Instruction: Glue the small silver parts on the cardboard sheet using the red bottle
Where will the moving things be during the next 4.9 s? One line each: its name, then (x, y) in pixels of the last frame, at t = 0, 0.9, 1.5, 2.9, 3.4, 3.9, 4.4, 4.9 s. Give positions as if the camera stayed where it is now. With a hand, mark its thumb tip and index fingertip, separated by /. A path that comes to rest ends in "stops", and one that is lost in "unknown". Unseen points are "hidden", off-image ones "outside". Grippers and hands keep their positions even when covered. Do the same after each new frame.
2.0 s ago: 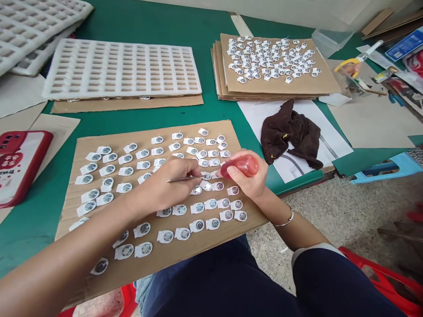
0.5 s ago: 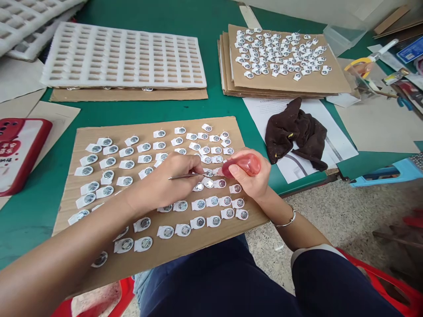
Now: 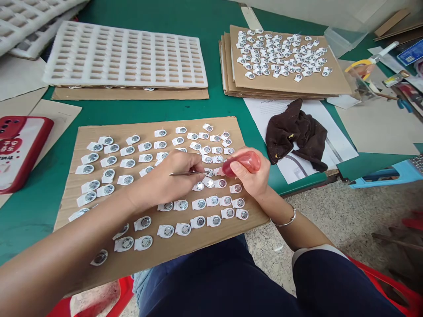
red glue bottle: (242, 164) (240, 164) (238, 167) (265, 148) (262, 137) (252, 106) (241, 122) (239, 123)
metal tweezers: (188, 173) (188, 172) (187, 172) hidden hidden hidden (181, 188) (184, 191)
cardboard sheet with rows of silver parts: (161, 194) (161, 194) (161, 194) (148, 192) (149, 182) (159, 179) stops
right hand: (230, 165)/(233, 160) (230, 165)/(232, 158) (227, 171)/(230, 161) (279, 135)/(266, 142) (273, 123)/(263, 131) (268, 81)/(250, 94) (253, 97)/(234, 111) (245, 101)/(231, 114)

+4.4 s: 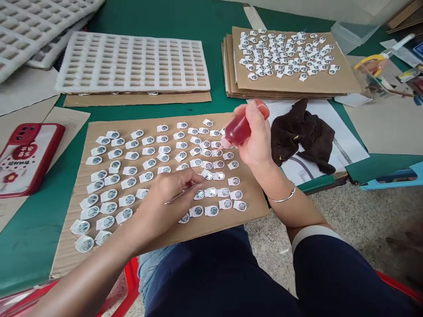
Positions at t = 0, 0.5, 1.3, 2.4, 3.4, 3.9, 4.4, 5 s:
red glue bottle: (243, 126) (240, 127) (212, 149) stops
metal tweezers: (184, 192) (187, 195) (208, 214) stops
left hand: (196, 188)/(201, 183) (197, 189)/(205, 185) (207, 202)/(209, 208) (205, 200)/(209, 207) (204, 200)/(208, 209) stops
right hand: (255, 102)/(236, 115) (247, 106)/(232, 119) (196, 154)/(205, 147) (196, 153)/(205, 144) (196, 149)/(207, 146) stops

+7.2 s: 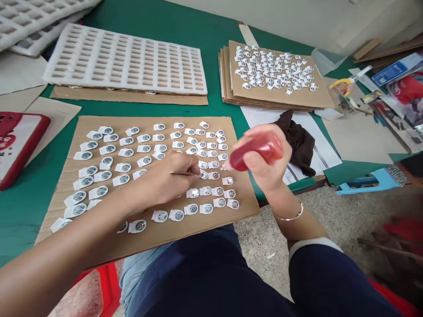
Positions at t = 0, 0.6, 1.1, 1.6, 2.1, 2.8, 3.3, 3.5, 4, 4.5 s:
red glue bottle: (254, 151) (237, 181) (235, 180) (234, 180) (234, 180) (232, 179) (232, 179) (231, 180) (230, 181) (257, 165)
right hand: (238, 159)/(243, 141) (224, 184)/(230, 171) (222, 183)/(227, 171) (222, 184)/(227, 172) (223, 183)/(227, 172) (221, 183)/(224, 172) (222, 183)/(224, 172) (221, 184)/(223, 172) (219, 185)/(222, 172) (263, 164)/(257, 154)

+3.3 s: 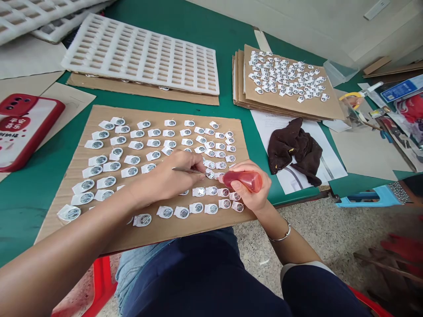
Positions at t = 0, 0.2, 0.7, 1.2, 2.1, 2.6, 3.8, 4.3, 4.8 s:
red glue bottle: (242, 180) (242, 181) (240, 181) (269, 169) (255, 161) (255, 162) (229, 173) stops
metal tweezers: (189, 171) (189, 171) (189, 171) (188, 170) (192, 225) (203, 228) (217, 237) stops
left hand: (201, 175)/(204, 179) (200, 175)/(203, 179) (202, 175)/(203, 179) (203, 174)/(203, 177) (209, 209)/(215, 200) (209, 215)/(219, 212) (218, 219)/(218, 221) stops
right hand: (231, 183)/(235, 172) (230, 184)/(234, 172) (228, 185)/(233, 172) (276, 168)/(269, 157) (252, 159)/(244, 152) (247, 161)/(241, 155) (215, 179)/(218, 174) stops

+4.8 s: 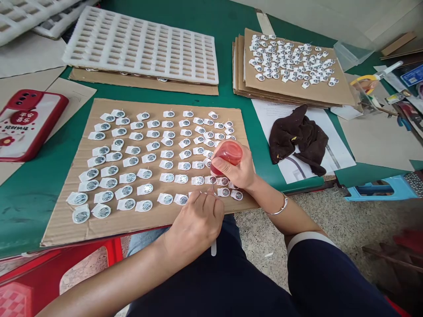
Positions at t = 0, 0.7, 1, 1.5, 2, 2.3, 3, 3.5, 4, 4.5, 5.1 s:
red glue bottle: (227, 157) (228, 156) (230, 155) (233, 156) (259, 154) (259, 188) (249, 186) stops
metal tweezers: (213, 221) (213, 220) (211, 220) (210, 217) (196, 197) (190, 184) (188, 187) stops
left hand: (213, 205)/(215, 206) (211, 205)/(215, 207) (211, 205)/(213, 205) (207, 207)/(213, 213) (206, 191)/(213, 195) (204, 182)/(208, 187) stops
right hand: (211, 162)/(215, 158) (212, 161)/(216, 158) (215, 160)/(219, 156) (216, 162)/(222, 156) (243, 158)/(244, 147) (243, 186)/(253, 173) (235, 186)/(243, 175) (234, 187)/(243, 177) (235, 188)/(244, 177) stops

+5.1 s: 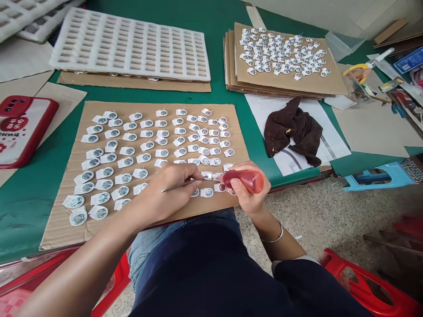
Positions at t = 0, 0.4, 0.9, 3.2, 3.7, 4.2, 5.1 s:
red glue bottle: (243, 180) (243, 179) (241, 180) (269, 140) (262, 123) (265, 124) (236, 144)
metal tweezers: (183, 185) (184, 185) (184, 183) outside outside (119, 190) (200, 212)
cardboard sheet with rows of silver parts: (160, 165) (160, 165) (160, 165) (155, 162) (155, 150) (160, 149) (160, 149)
left hand: (199, 181)/(202, 185) (198, 182)/(202, 184) (199, 181)/(202, 183) (53, 152)/(30, 151) (57, 135)/(41, 133) (168, 180)/(169, 171) (203, 200)/(210, 201)
right hand: (232, 180)/(236, 170) (232, 179)/(236, 170) (230, 180)/(235, 171) (277, 130)/(267, 135) (270, 111)/(258, 120) (280, 112)/(262, 115) (233, 138)/(230, 133)

